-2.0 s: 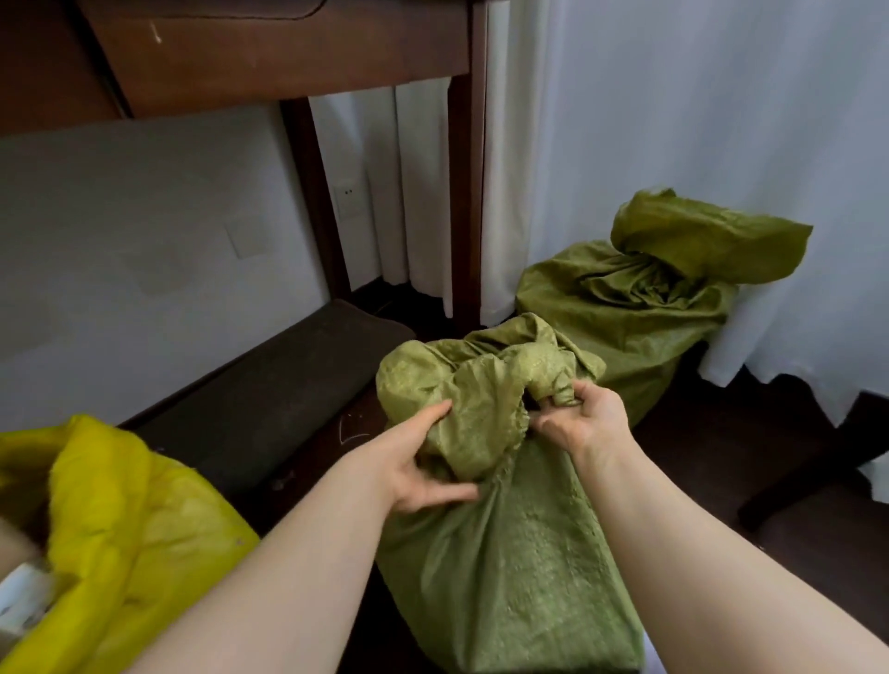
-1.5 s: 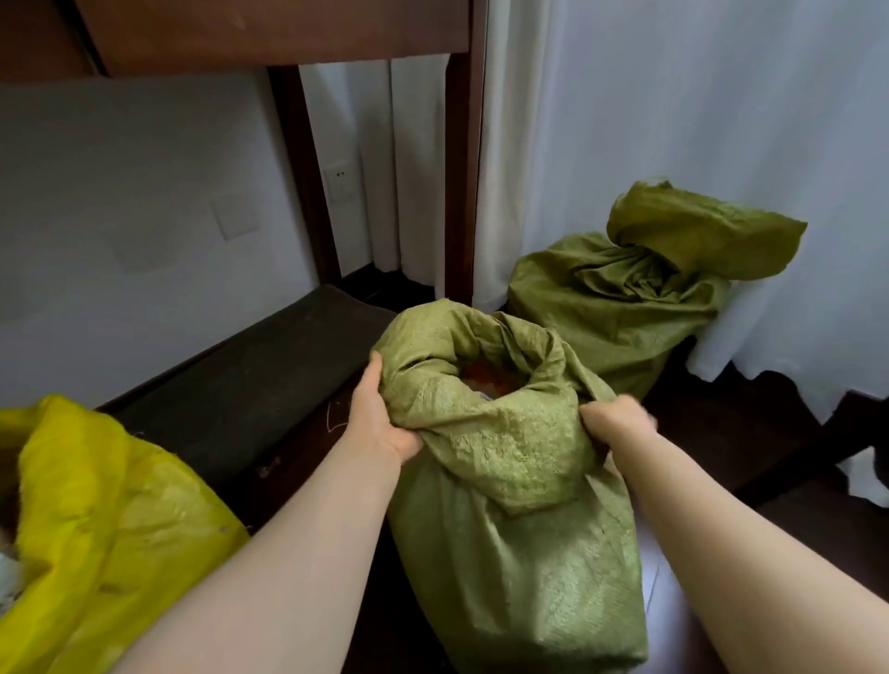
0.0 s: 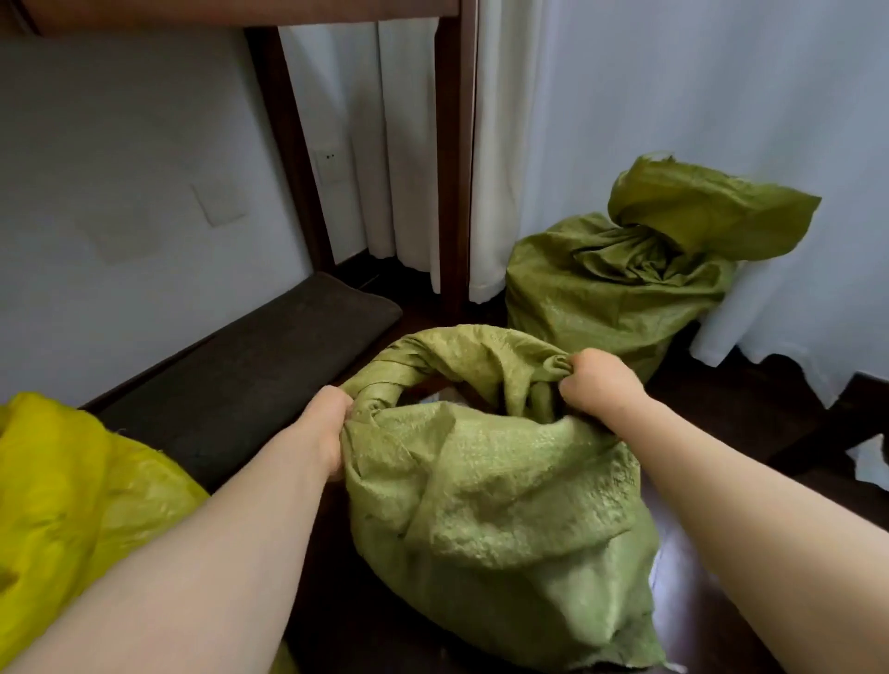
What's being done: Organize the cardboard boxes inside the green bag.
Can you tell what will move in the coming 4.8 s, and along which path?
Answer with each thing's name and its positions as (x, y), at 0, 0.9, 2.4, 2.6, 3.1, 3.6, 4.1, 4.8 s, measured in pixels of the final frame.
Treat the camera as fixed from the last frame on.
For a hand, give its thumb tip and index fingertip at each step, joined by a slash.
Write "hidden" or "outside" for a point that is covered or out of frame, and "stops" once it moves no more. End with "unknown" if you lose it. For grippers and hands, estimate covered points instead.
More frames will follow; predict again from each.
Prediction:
green woven sack: (493, 493) (499, 529) (454, 535) (438, 530) (464, 530) (439, 551) (456, 558) (444, 562)
left hand: (350, 428)/(363, 425) (424, 364)/(440, 383) (358, 457)/(353, 474) (330, 401)/(317, 380) (443, 355)/(425, 389) (405, 354)/(391, 351) (430, 399)/(409, 410) (352, 506)/(342, 525)
right hand: (566, 384)/(563, 382) (571, 358)/(582, 311) (538, 411)/(544, 389) (523, 394)/(508, 393) (543, 367)/(548, 342) (461, 412)/(472, 422) (545, 487)/(530, 437) (507, 440)/(515, 412)

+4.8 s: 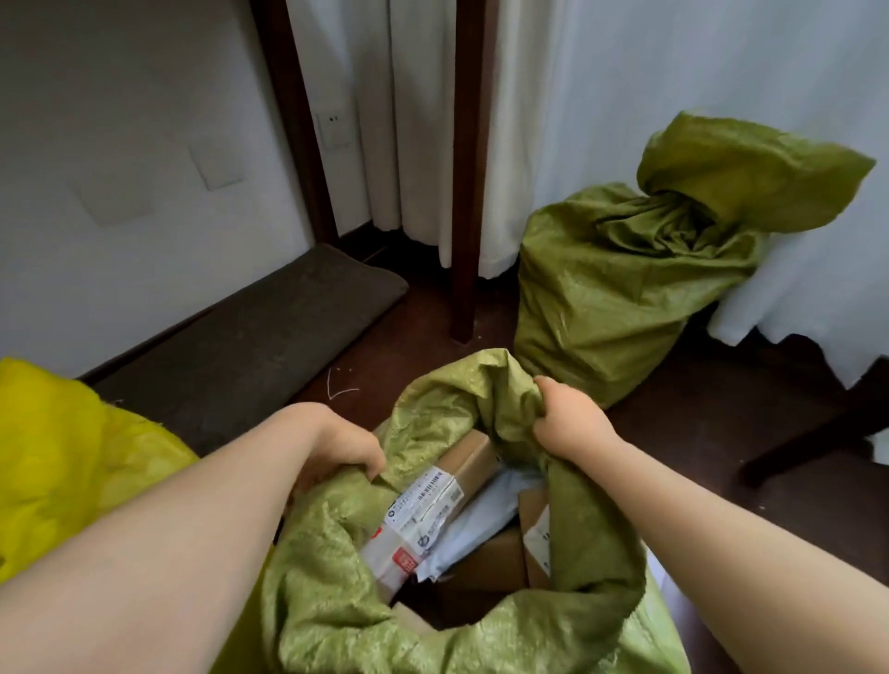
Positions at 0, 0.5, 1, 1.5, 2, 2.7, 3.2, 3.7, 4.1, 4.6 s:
green woven sack: (465, 542) (483, 547) (458, 553) (482, 571) (492, 532) (500, 529) (479, 522) (443, 508) (432, 480) (402, 450)
left hand: (368, 484)/(357, 504) (488, 393)/(468, 407) (461, 377)/(444, 368) (468, 384)/(441, 407) (396, 394)/(372, 419) (534, 346)/(512, 370) (494, 337)/(459, 349) (553, 593)/(537, 464) (481, 503)/(501, 484) (433, 515)/(470, 475)
right hand: (530, 417)/(537, 388) (573, 376)/(583, 381) (537, 421)/(541, 426) (547, 506)/(563, 433) (560, 346)/(571, 330) (582, 318)/(596, 352) (588, 423)/(556, 382) (533, 427)/(597, 381) (572, 441)/(579, 429) (503, 457)/(505, 458)

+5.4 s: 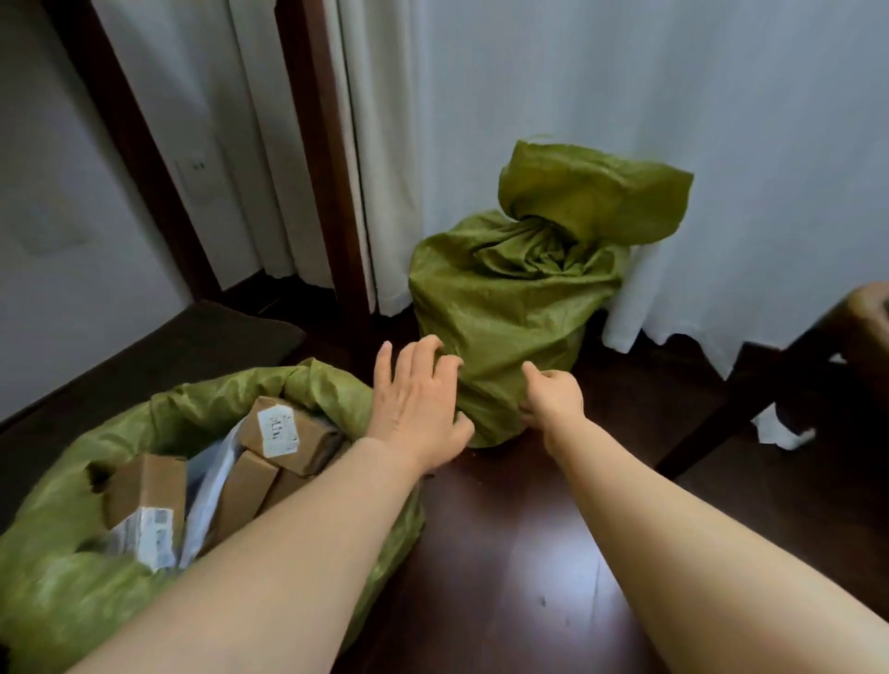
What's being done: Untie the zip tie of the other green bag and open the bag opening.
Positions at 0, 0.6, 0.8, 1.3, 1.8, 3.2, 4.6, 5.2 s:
green woven sack: (528, 285) (528, 285) (523, 271) (531, 274) (554, 288) (559, 402) (562, 454) (555, 456)
left hand: (467, 410)/(459, 353) (480, 380)/(464, 357) (473, 380)/(455, 361) (492, 362)/(476, 347) (513, 372)/(495, 351) (339, 288)/(312, 265) (558, 420)/(520, 385) (560, 471)/(525, 395)
right hand: (521, 361)/(514, 386) (514, 328)/(517, 330) (518, 337)/(519, 335) (553, 309)/(570, 324) (609, 332)/(607, 331) (500, 435)/(469, 437) (548, 453)/(536, 415) (521, 419)/(524, 409)

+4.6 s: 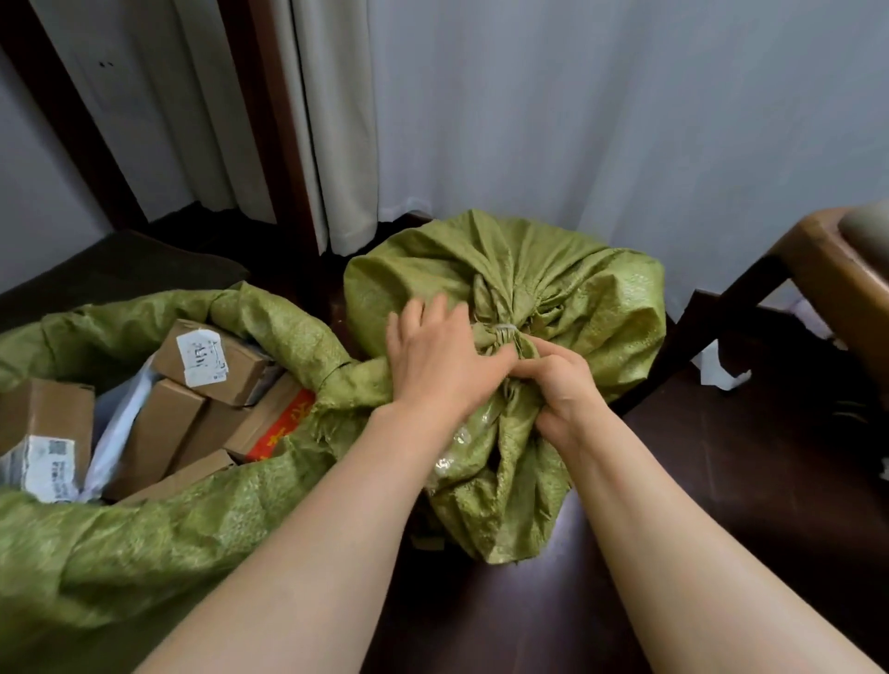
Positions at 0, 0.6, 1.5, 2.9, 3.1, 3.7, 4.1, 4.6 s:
green woven sack: (507, 361) (500, 361) (493, 366) (500, 378) (498, 384) (497, 397) (501, 395) (489, 391)
white zip tie: (506, 329) (506, 329) (506, 329) (506, 329) (506, 329) (506, 329) (493, 328) (477, 326)
left hand: (508, 340)/(471, 307) (508, 393)/(476, 318) (418, 344)/(438, 328) (512, 341)/(501, 259) (524, 352)/(493, 268) (521, 305)/(489, 305) (504, 345)/(476, 340) (460, 347)/(465, 283)
right hand: (497, 376)/(486, 338) (470, 341)/(474, 332) (476, 345)/(438, 299) (504, 291)/(500, 281) (498, 295)/(476, 285) (478, 166)/(503, 135) (469, 306)/(457, 292) (483, 323)/(489, 322)

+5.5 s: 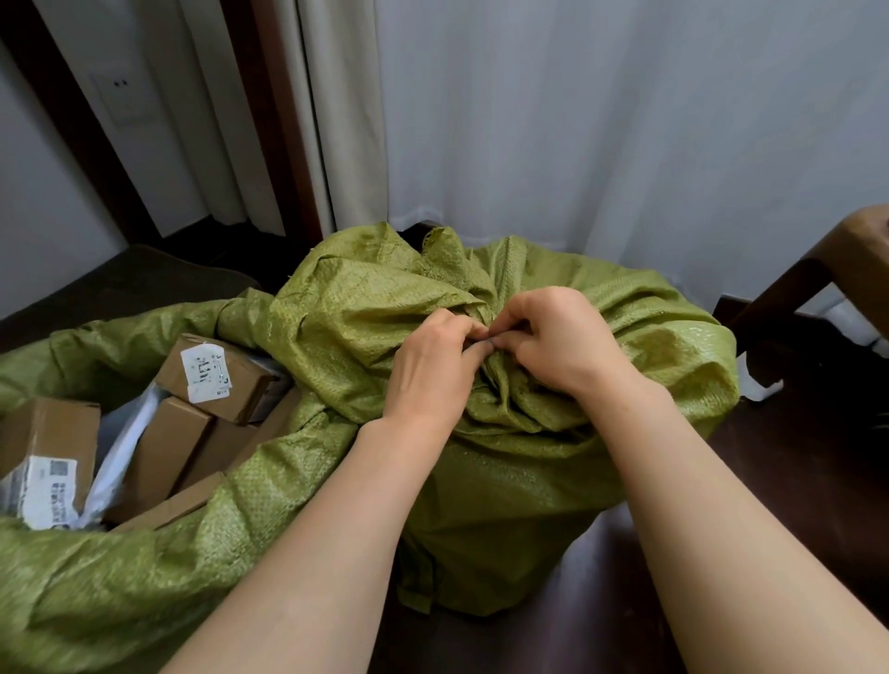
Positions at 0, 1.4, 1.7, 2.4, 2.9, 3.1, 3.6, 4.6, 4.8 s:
white zip tie: (488, 339) (475, 361) (481, 364) (478, 355) (478, 356) (479, 360) (479, 351) (486, 357) (485, 354)
left hand: (493, 333)/(483, 322) (481, 354)/(476, 346) (488, 360)/(478, 357) (487, 356)/(478, 365) (473, 350)/(470, 376) (475, 355)/(470, 378) (477, 342)/(478, 370) (481, 347)/(487, 377) (486, 350)/(486, 365)
right hand: (497, 332)/(488, 327) (481, 350)/(492, 344) (484, 360)/(490, 362) (488, 352)/(484, 354) (479, 354)/(481, 358) (486, 363)/(487, 372) (485, 349)/(480, 357) (500, 355)/(490, 353) (490, 357)/(482, 352)

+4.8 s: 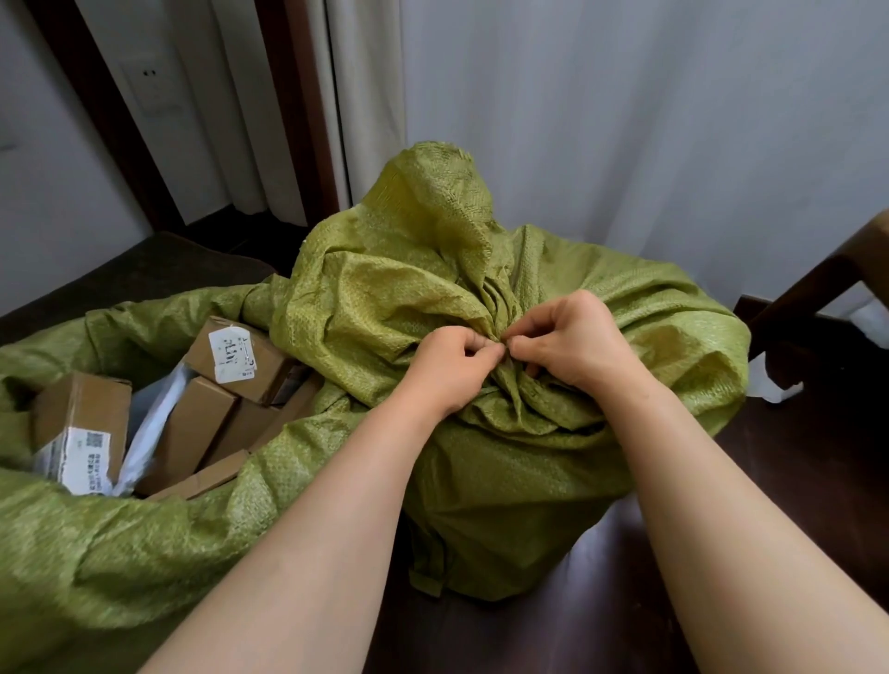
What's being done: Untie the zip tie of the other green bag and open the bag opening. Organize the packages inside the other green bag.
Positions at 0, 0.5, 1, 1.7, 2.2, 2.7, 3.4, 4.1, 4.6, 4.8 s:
green woven sack: (510, 386) (511, 384) (512, 384) (517, 386) (521, 328) (521, 328) (521, 328) (521, 328) (521, 328) (527, 318)
white zip tie: (504, 343) (511, 347) (513, 344) (536, 301) outside outside hidden hidden hidden hidden
left hand: (505, 340)/(504, 354) (508, 344)/(507, 354) (507, 347)/(505, 357) (514, 350)/(451, 282) (506, 63)/(453, 19) outside unknown
right hand: (509, 346)/(501, 341) (518, 350)/(506, 339) (522, 346)/(513, 338) (558, 297)/(568, 290) outside outside outside outside (459, 78)/(451, 97) (493, 234)/(504, 241)

